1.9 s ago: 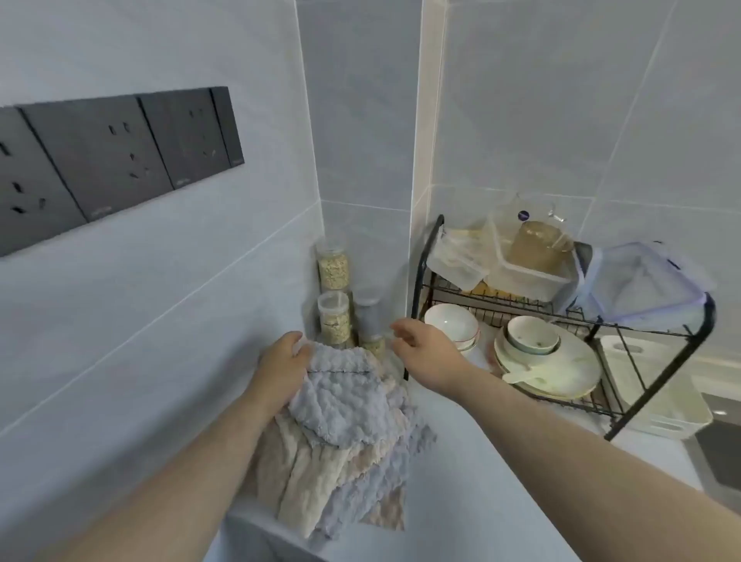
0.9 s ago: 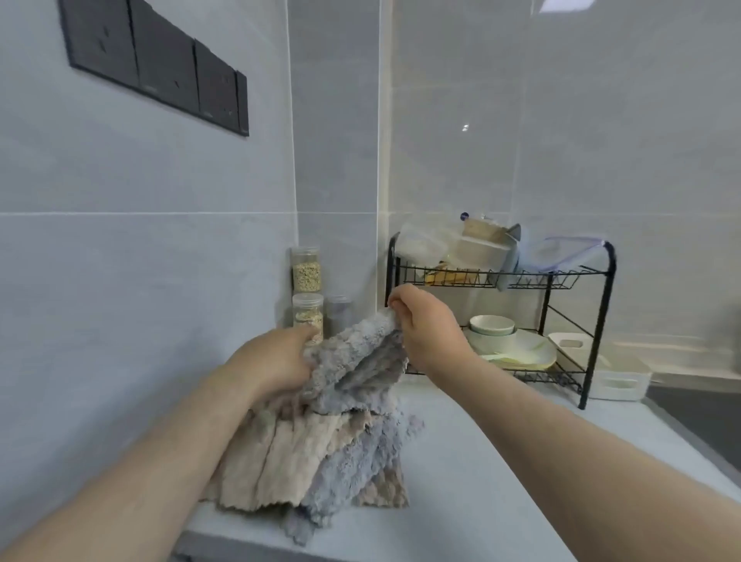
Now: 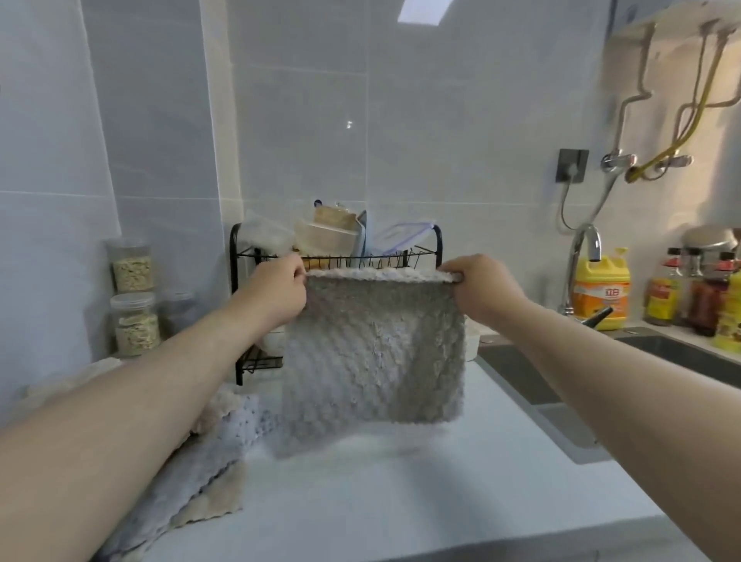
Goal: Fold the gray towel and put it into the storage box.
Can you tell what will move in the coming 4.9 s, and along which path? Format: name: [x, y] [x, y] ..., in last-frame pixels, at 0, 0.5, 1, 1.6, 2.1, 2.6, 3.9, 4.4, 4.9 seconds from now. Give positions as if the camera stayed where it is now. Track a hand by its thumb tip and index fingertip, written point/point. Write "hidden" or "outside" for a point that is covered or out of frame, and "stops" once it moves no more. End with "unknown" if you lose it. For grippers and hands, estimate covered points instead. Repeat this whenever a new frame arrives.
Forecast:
gray towel: [373, 353] [377, 432] [375, 455] [377, 461] [379, 469] [373, 484] [401, 463] [375, 479] [362, 473]
left hand: [295, 274]/[300, 285] [315, 467]/[303, 476] [339, 489]/[331, 431] [311, 390]/[308, 394] [281, 427]/[283, 425] [266, 520]/[275, 520] [281, 468]/[278, 434] stops
right hand: [468, 281]/[436, 273] [467, 458]/[445, 450] [427, 457]/[425, 425] [430, 379]/[428, 382] [469, 424]/[462, 423] [491, 501]/[489, 503] [418, 397]/[422, 397] [350, 437]/[370, 447] [364, 459]/[364, 430]

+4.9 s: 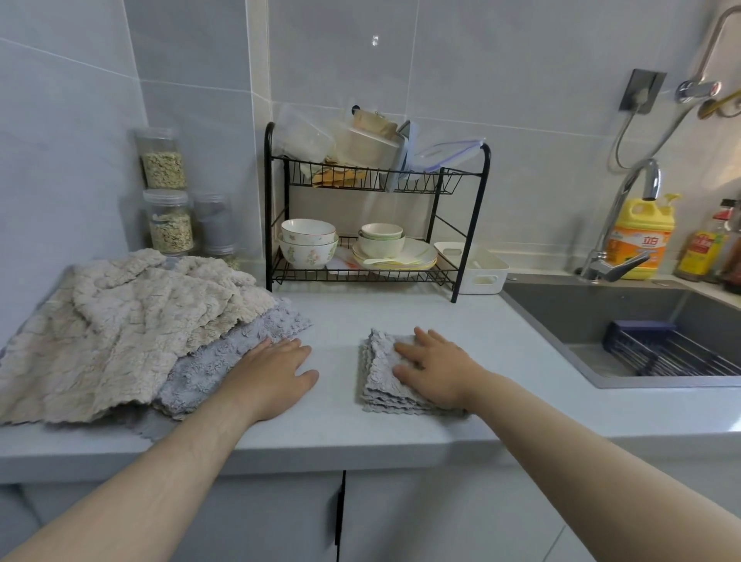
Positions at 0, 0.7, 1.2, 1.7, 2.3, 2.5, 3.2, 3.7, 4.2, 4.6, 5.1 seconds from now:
gray towel: [391, 377] [415, 370] [411, 361] [417, 343] [422, 348] [418, 357] [411, 353] [415, 335] [507, 195] outside hidden
left hand: [317, 366]/[311, 337] [405, 381]/[386, 333] [396, 343]/[399, 341] [391, 333]/[390, 329] [384, 352]/[399, 328] [377, 341]/[392, 332] [389, 369]/[388, 323] [388, 343]/[386, 323] [467, 208]/[471, 196] outside unknown
right hand: [396, 363]/[394, 340] [458, 351]/[459, 373] [445, 337]/[451, 325] [439, 339]/[439, 335] [447, 355]/[443, 334] [451, 356]/[446, 344] [438, 373]/[434, 334] [442, 342]/[440, 332] [540, 211]/[531, 202] outside unknown

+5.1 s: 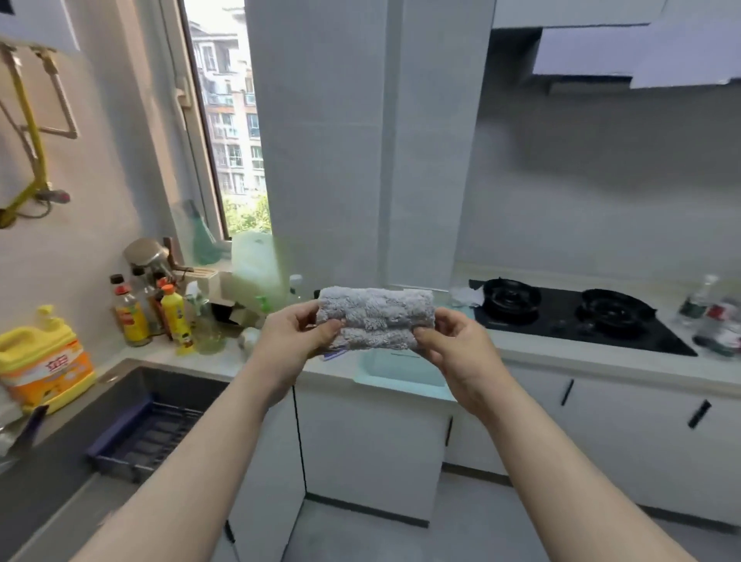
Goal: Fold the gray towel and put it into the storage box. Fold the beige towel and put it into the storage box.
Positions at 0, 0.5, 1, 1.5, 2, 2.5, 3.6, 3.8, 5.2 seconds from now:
gray towel: [375, 317] [409, 255] [420, 252] [405, 308] [390, 316] [388, 317] [390, 308] [390, 308] hidden
left hand: [340, 329]/[343, 307] [390, 273]/[388, 265] [412, 273]/[405, 267] [379, 293]/[383, 297] [377, 295]/[382, 298] [376, 294]/[384, 295] [369, 276]/[376, 279] [360, 262]/[367, 261] unknown
right hand: [415, 337]/[413, 316] [427, 272]/[426, 262] [429, 265]/[424, 259] [409, 313]/[403, 311] [403, 322]/[400, 318] [391, 313]/[396, 322] [402, 280]/[402, 285] [405, 262]/[402, 260] outside

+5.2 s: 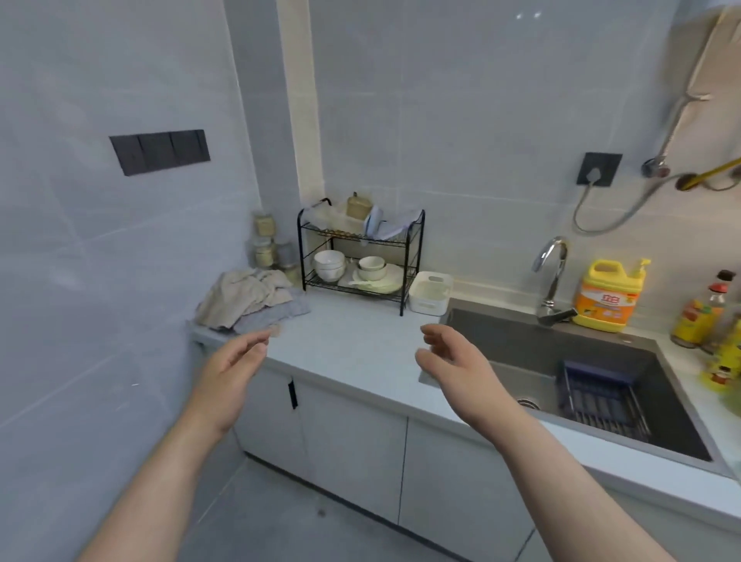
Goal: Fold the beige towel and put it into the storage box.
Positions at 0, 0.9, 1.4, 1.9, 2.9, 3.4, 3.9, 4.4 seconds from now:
beige towel: [232, 298] [232, 298] [238, 302] [239, 295] [322, 325] [329, 338] [323, 340] [323, 339]
left hand: [263, 347]/[274, 334] [223, 279]/[227, 276] [242, 264]/[248, 264] [241, 255]/[241, 254] [306, 330]/[297, 323] [311, 342]/[324, 330] [299, 355]/[320, 326] [284, 345]/[307, 332]
right hand: [416, 348]/[417, 323] [294, 262]/[292, 263] [265, 278]/[263, 275] [267, 271]/[267, 271] [348, 340]/[345, 335] [343, 353]/[347, 349] [357, 365]/[350, 365] [336, 355]/[351, 343]

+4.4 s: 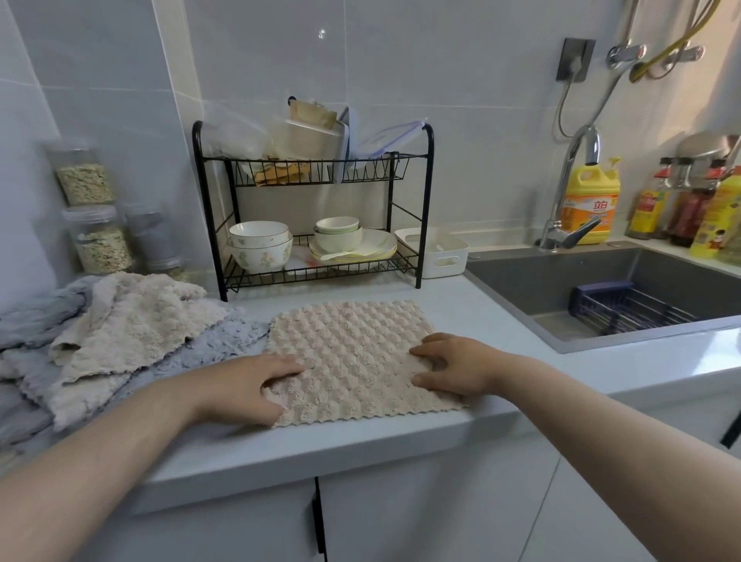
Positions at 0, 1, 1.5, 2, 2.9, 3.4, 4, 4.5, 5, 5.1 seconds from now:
beige towel: [357, 359] [353, 357] [365, 379] [363, 385] [420, 356] [385, 357] [364, 368] [361, 366] [379, 358] [379, 353]
left hand: [276, 411]/[312, 361] [275, 310]/[283, 312] [276, 397]/[282, 395] [270, 421]/[261, 419] [345, 362]/[336, 332] [255, 364]/[258, 369] [275, 362]/[269, 372] [308, 363]/[307, 329] [362, 363]/[347, 329] [363, 334]/[347, 305]
right hand: [410, 376]/[409, 345] [433, 287]/[419, 283] [464, 385]/[450, 382] [463, 405]/[462, 406] [494, 321]/[503, 329] [383, 324]/[387, 319] [359, 328]/[364, 341] [362, 384]/[360, 345] [419, 346]/[426, 359] [418, 346]/[416, 346]

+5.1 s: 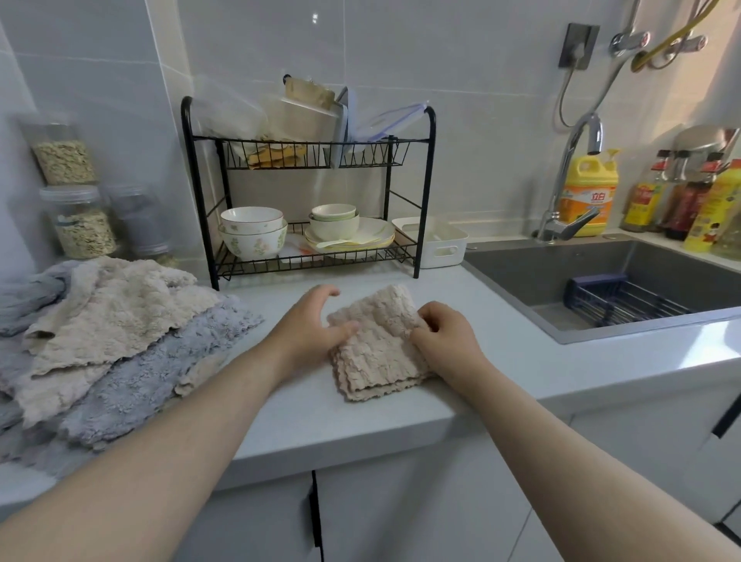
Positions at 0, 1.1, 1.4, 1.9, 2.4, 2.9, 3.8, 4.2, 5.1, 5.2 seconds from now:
beige towel: [380, 343] [389, 318] [389, 323] [390, 333] [388, 324] [387, 314] [456, 172] outside outside outside
left hand: [362, 324]/[345, 293] [352, 321]/[364, 302] [351, 326]/[368, 307] [374, 340]/[367, 287] [364, 345]/[362, 316] [356, 326]/[357, 305] [413, 182]/[419, 158] outside outside outside
right hand: [419, 336]/[417, 336] [425, 326]/[418, 308] [431, 335]/[413, 319] [423, 333]/[423, 292] [413, 339]/[410, 325] [410, 323]/[415, 313] [496, 191]/[486, 177] outside outside outside

